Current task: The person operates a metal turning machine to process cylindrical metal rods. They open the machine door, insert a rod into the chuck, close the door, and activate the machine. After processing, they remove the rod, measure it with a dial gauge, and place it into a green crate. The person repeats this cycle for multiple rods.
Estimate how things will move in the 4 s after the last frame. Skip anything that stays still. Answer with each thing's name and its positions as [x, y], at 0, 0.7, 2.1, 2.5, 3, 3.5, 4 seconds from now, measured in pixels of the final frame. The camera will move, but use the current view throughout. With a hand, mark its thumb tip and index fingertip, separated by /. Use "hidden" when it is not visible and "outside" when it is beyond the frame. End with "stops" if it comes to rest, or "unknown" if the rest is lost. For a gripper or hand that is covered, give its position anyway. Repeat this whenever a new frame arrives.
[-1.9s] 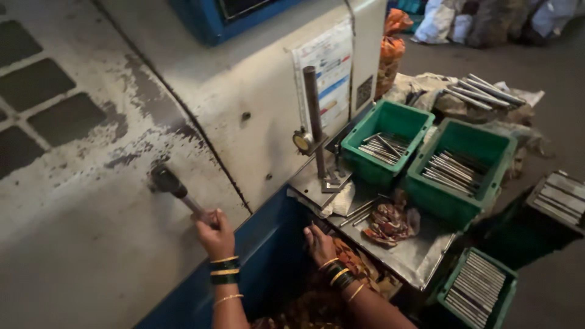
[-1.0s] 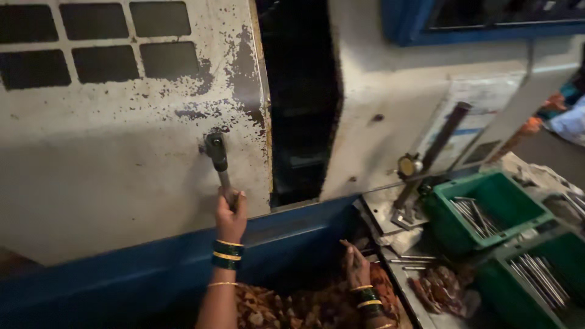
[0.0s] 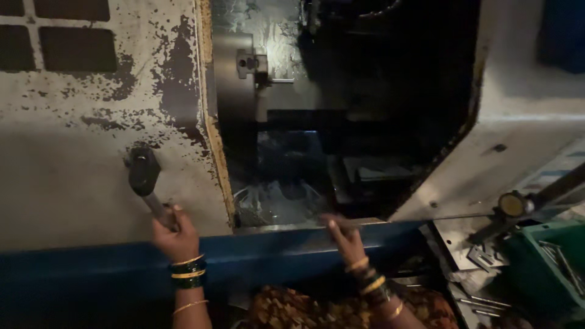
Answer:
sliding machine door with handle: [101, 123] [77, 119] [78, 125] [78, 128] [81, 126] [82, 125] [83, 118]
steel rod: [338, 222] [300, 85] [298, 86] [286, 85] [286, 83] stops
steel rod: [281, 81] [280, 81] [294, 105] [294, 124] [297, 106] [296, 105] [304, 107]
left hand: [179, 207]/[176, 212] [159, 204]/[159, 211] [161, 206]/[165, 217] [161, 208]/[164, 218] [161, 208]/[162, 213] [161, 208]/[163, 215] [166, 214]/[165, 219]
right hand: [331, 223]/[322, 220] [282, 79]/[285, 91] [308, 74]/[293, 87] [291, 74]/[280, 91] [286, 105]/[302, 86] [283, 116]/[300, 84] [289, 112]/[292, 86]

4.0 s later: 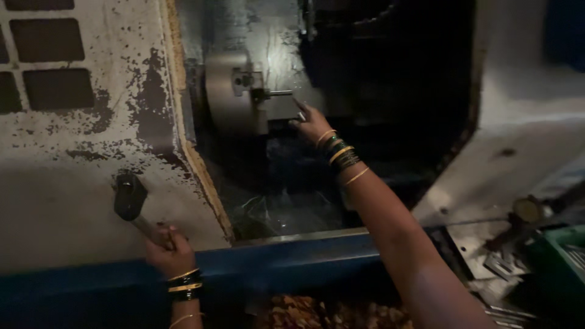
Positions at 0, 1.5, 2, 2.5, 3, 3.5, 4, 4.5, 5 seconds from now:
sliding machine door with handle: [91, 142] [316, 113] [310, 117] [327, 130] [336, 145] [331, 175] [336, 181] [343, 183] [350, 182]
steel rod: [302, 116] hidden hidden hidden [572, 272] [533, 268] [525, 259] stops
left hand: [172, 228]/[171, 233] [392, 212]/[382, 219] [386, 214]/[378, 214] [384, 214]/[375, 219] [388, 213]/[379, 214] [398, 214]/[389, 213] [401, 213]/[393, 217] [400, 213]/[394, 217] [396, 215]/[389, 217]

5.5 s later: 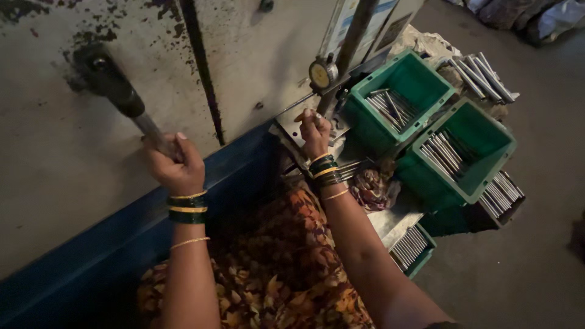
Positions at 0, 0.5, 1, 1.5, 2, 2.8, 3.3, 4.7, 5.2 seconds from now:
sliding machine door with handle: [91, 110] [80, 83] [69, 65] [67, 63] [60, 62] [43, 73] [37, 78] outside outside
steel rod: [319, 117] [314, 114] [309, 104] [312, 101] [312, 101] [307, 106] [354, 139] [310, 155] [287, 151]
U-shaped metal snap gauge: [323, 141] [323, 141] [323, 141] [323, 141] [323, 141] [323, 141] [323, 141] [270, 162] [249, 184]
left hand: [181, 132]/[174, 139] [177, 133]/[172, 142] [176, 133]/[170, 140] [178, 133]/[173, 140] [178, 133]/[173, 140] [177, 134]/[168, 142] [180, 139]/[170, 141] [247, 186]/[249, 173] [237, 188]/[245, 182]
right hand: [308, 111]/[298, 122] [305, 108]/[296, 118] [303, 102]/[295, 112] [303, 98]/[295, 108] [304, 95]/[294, 107] [302, 104]/[294, 114] [341, 138]/[344, 138] [287, 167]/[292, 162] [283, 162]/[282, 146]

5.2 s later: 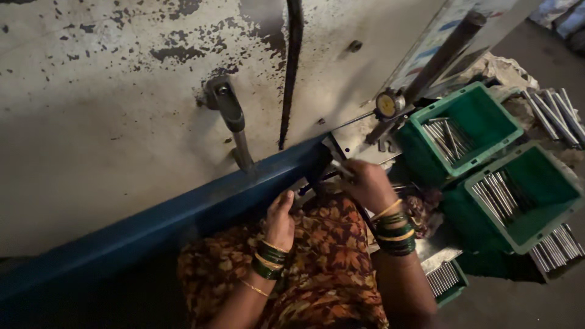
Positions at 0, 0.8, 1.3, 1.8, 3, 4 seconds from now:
steel rod: [342, 169] [307, 198] [306, 207] [315, 211] [390, 174] [406, 155]
U-shaped metal snap gauge: [301, 191] [300, 203] [308, 208] [314, 214] [364, 172] [369, 164]
left hand: [289, 192]/[296, 187] [290, 196]/[299, 198] [294, 198]/[303, 199] [300, 202]/[312, 205] [317, 212]/[328, 212] [325, 224]/[335, 228]
right hand: [336, 179]/[338, 164] [323, 207]/[321, 192] [320, 213]/[321, 202] [332, 215]/[327, 202] [376, 173]/[372, 175] [395, 148]/[409, 152]

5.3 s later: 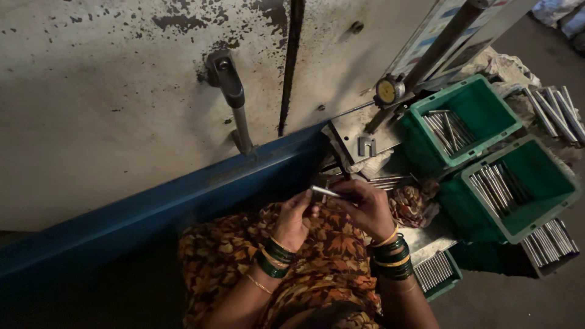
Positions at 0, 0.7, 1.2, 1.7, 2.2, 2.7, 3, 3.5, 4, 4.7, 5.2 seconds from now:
sliding machine door with handle: [137, 91] [137, 91] [137, 91] [163, 67] [184, 70] [197, 61] [209, 66] [228, 62] [231, 68] [241, 63] [237, 58]
steel rod: [329, 193] [349, 182] [389, 161] [394, 146] [420, 145] [439, 125] [440, 122] hidden hidden hidden hidden
U-shaped metal snap gauge: [319, 195] [325, 193] [370, 164] [381, 142] stops
left hand: [308, 193]/[317, 192] [313, 195]/[321, 196] [277, 184]/[267, 165] [258, 142]/[238, 121] [255, 142]/[246, 136] [234, 124]/[237, 141] [230, 124]/[232, 142] [235, 122]/[238, 142] [234, 124]/[237, 143] [240, 121]/[243, 140] [240, 122]/[242, 137]
right hand: [333, 200]/[335, 187] [343, 195]/[341, 185] [378, 164]/[375, 169] [387, 147]/[384, 145] [415, 150]/[423, 145] [432, 126]/[435, 118] [422, 133]/[422, 131] [445, 124]/[446, 124] [429, 105]/[435, 102] [465, 108]/[468, 107] [446, 138]/[451, 132]

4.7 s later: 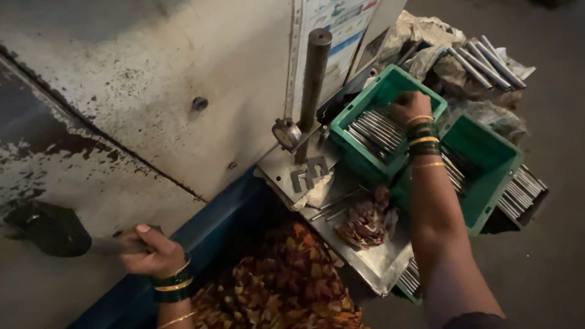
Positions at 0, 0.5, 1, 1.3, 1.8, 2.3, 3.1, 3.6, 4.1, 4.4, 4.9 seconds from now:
sliding machine door with handle: [73, 201] [63, 198] [70, 197] [54, 204] [69, 231] [18, 278] outside stops
patterned cloth rag: [366, 222] [366, 222] [366, 222] [366, 222] [360, 232] [364, 231] [255, 308] [249, 304] [251, 292] [250, 288] outside
left hand: [140, 224]/[155, 238] [143, 221]/[154, 234] [143, 221]/[155, 237] [145, 221]/[155, 238] [146, 220]/[157, 239] [157, 224]/[154, 228] [268, 292]/[274, 263] [237, 307]/[262, 295] [237, 279]/[252, 276] [234, 277]/[248, 267] [258, 301]/[281, 267]
right hand: [391, 103]/[394, 101] [385, 136]/[388, 127] [382, 134]/[381, 131] [389, 107]/[390, 104] [356, 222]/[363, 200] [371, 215]/[391, 189] [262, 320]/[252, 264] [265, 328]/[252, 299] outside/[252, 315] [266, 324]/[257, 303] [270, 302]/[276, 241]

